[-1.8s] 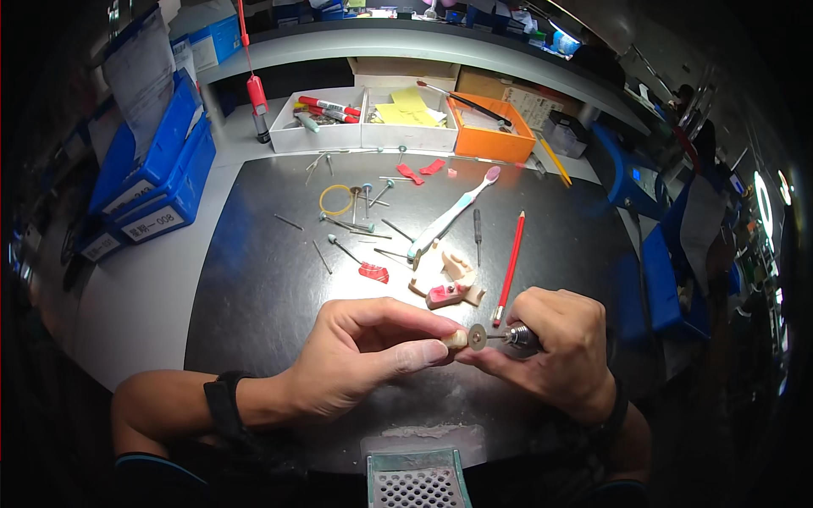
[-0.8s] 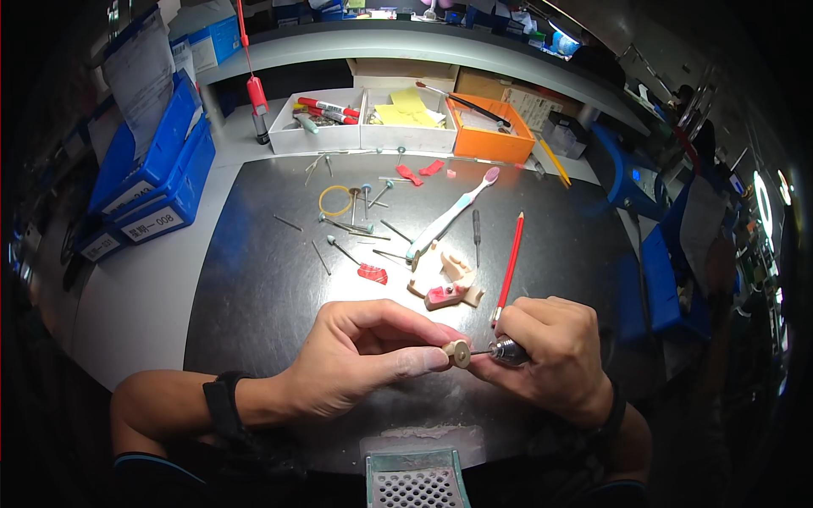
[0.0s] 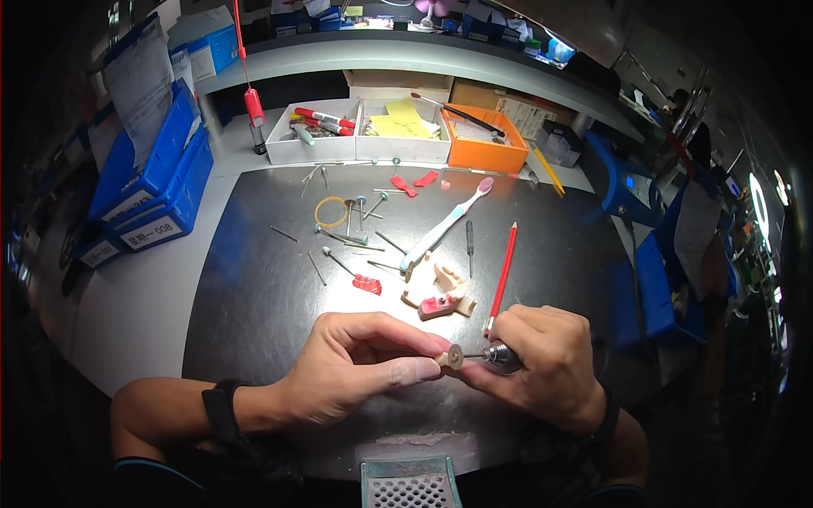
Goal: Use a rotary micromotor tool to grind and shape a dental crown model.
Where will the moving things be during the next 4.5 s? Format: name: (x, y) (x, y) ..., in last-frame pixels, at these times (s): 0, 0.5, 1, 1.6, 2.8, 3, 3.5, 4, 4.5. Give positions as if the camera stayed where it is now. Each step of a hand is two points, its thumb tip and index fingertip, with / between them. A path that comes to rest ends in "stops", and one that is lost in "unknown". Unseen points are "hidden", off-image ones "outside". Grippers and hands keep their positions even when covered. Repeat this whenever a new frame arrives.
rotary micromotor handpiece with grinding disc: (502, 356) (500, 357) (501, 353) (501, 348) (496, 369) (515, 345) (506, 356) stops

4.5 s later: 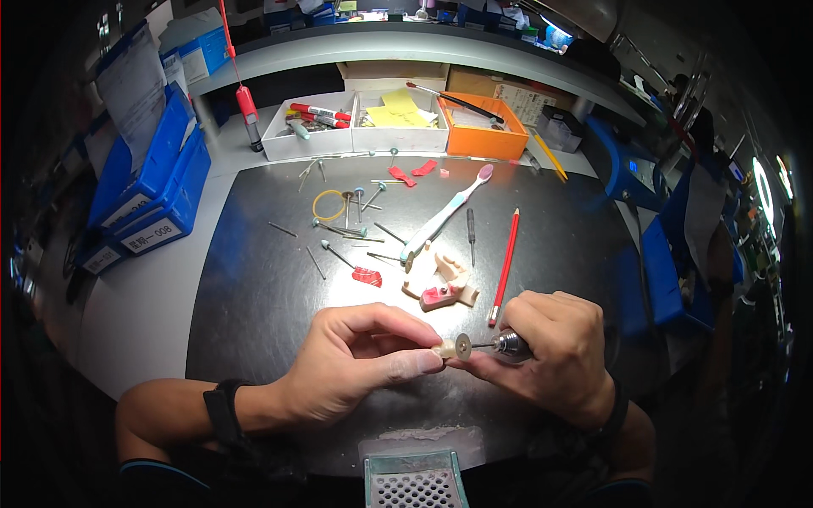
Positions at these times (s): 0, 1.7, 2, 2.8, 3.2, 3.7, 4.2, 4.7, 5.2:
rotary micromotor handpiece with grinding disc: (511, 344) (510, 350) (509, 351) (501, 354) (509, 352) (514, 317) (510, 350) stops
left hand: (422, 364)/(430, 343) (431, 369)/(454, 351) (431, 369)/(455, 354) (423, 370)/(447, 352) (424, 365)/(446, 346) (427, 354)/(440, 326) (429, 369)/(441, 339) stops
right hand: (461, 358)/(518, 341) (457, 365)/(520, 345) (457, 364)/(518, 346) (453, 368)/(512, 351) (453, 364)/(519, 347) (467, 331)/(505, 312) (457, 360)/(514, 346) stops

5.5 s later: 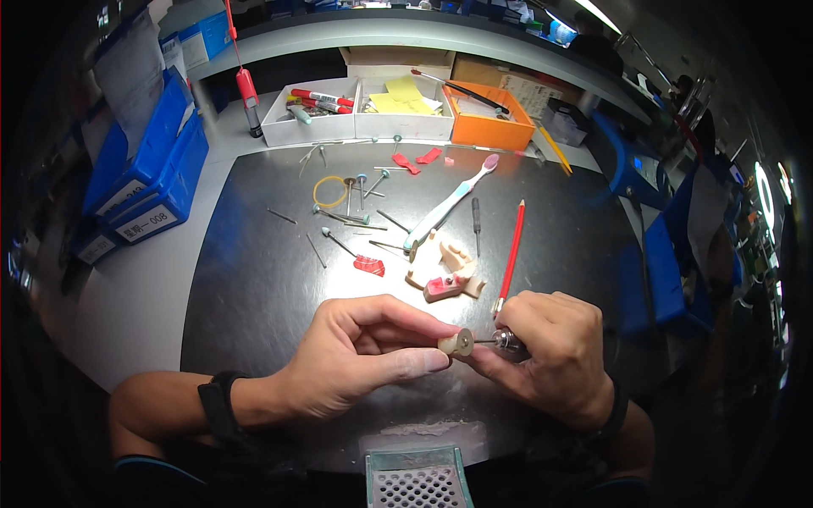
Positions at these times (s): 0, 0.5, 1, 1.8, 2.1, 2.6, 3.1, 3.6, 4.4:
rotary micromotor handpiece with grinding disc: (509, 340) (508, 349) (515, 338) (513, 340) (513, 350) (513, 346) (509, 368) (508, 393) (512, 347)
right hand: (463, 351)/(514, 340) (459, 356)/(512, 343) (460, 351)/(514, 340) (472, 348)/(512, 335) (461, 360)/(517, 345) (462, 355)/(516, 342) (459, 368)/(504, 354) (471, 361)/(468, 333) (461, 358)/(513, 342)

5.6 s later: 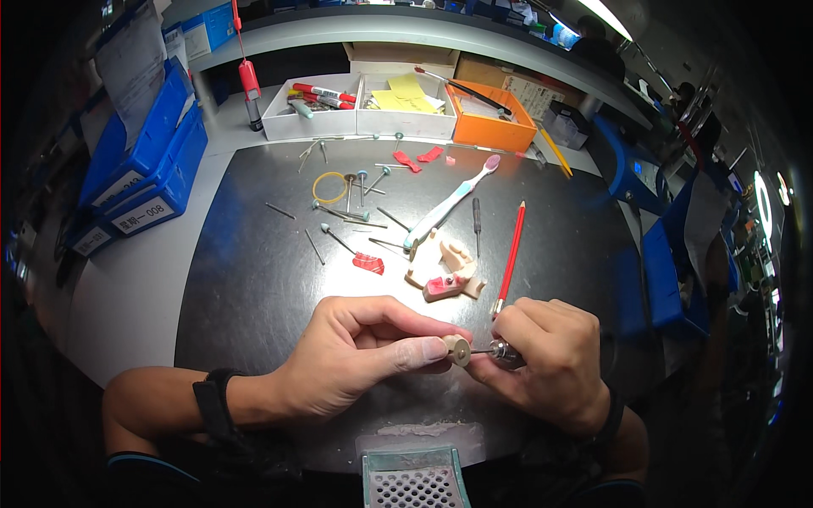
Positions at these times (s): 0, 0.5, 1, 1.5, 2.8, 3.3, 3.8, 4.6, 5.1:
small ivory dental crown: (452, 344) (456, 341) (414, 341) (374, 330) (404, 324) (406, 316) hidden hidden hidden
rotary micromotor handpiece with grinding disc: (506, 352) (507, 373) (456, 392) (435, 385) (622, 121) (455, 266) (461, 309) hidden hidden
left hand: (430, 350)/(444, 337) (433, 345)/(454, 334) (388, 338)/(399, 329) (350, 337)/(353, 306) (388, 321)/(395, 311) (389, 317)/(402, 303) (414, 317)/(431, 308) (478, 290)/(496, 281) (477, 305)/(493, 290)
right hand: (456, 357)/(508, 343) (462, 365)/(493, 347) (454, 367)/(455, 332) (447, 359)/(452, 332) (606, 118)/(636, 100) (457, 289)/(465, 249) (453, 317)/(448, 278) (448, 314)/(441, 282) (459, 329)/(455, 299)

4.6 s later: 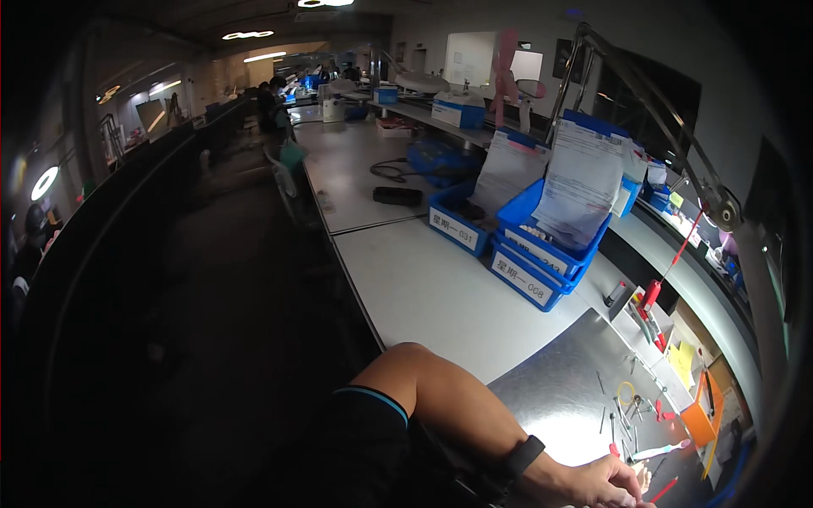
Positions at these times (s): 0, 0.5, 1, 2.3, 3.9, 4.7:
small ivory dental crown: hidden hidden (605, 494) (603, 494) hidden (594, 479)
left hand: (636, 499)/(640, 502) (631, 505)/(636, 505) (598, 485)/(601, 483) (594, 485)/(601, 479) (603, 492)/(611, 495) (599, 470)/(598, 468)
right hand: (626, 498)/(642, 481) (625, 507)/(639, 492) outside/(624, 502) outside/(617, 497) outside/(619, 507) unknown

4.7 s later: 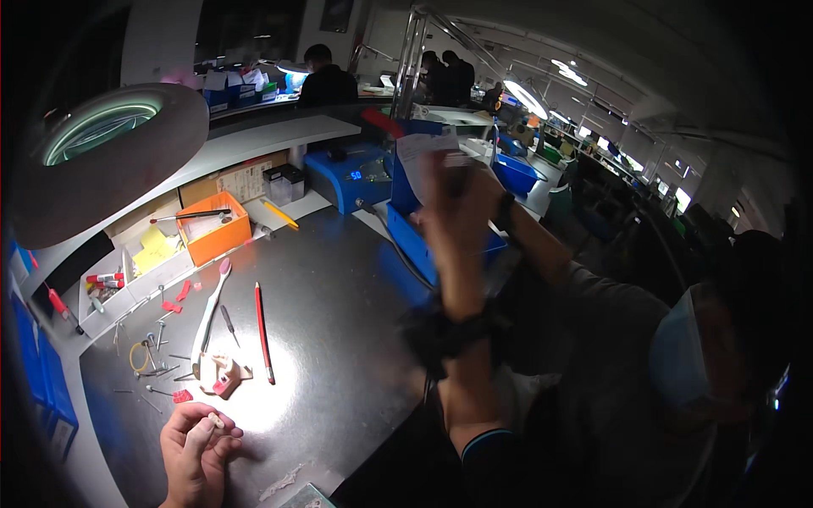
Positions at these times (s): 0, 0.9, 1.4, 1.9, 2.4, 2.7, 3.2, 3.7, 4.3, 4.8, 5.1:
rotary micromotor handpiece with grinding disc: (451, 180) (181, 394) (230, 430) (232, 429) (223, 430) (221, 430) (226, 427) (233, 426) (504, 169) (510, 200) (516, 196)
left hand: (204, 418)/(204, 414) (207, 438)/(211, 416) (204, 426)/(198, 408) (216, 433)/(206, 409) (200, 418)/(196, 405) (203, 423)/(196, 406) (210, 426)/(198, 407) (203, 420)/(198, 410) (207, 432)/(206, 412) (209, 437)/(209, 414) (219, 442)/(219, 420)
right hand: (404, 176)/(422, 172) (192, 373)/(198, 365) (230, 417)/(232, 401) (231, 411)/(220, 401) (226, 417)/(222, 403) (229, 418)/(231, 407) (229, 411)/(231, 400) (233, 420)/(228, 403) (480, 157)/(489, 171) (498, 193)/(510, 202) (501, 191)/(517, 198)

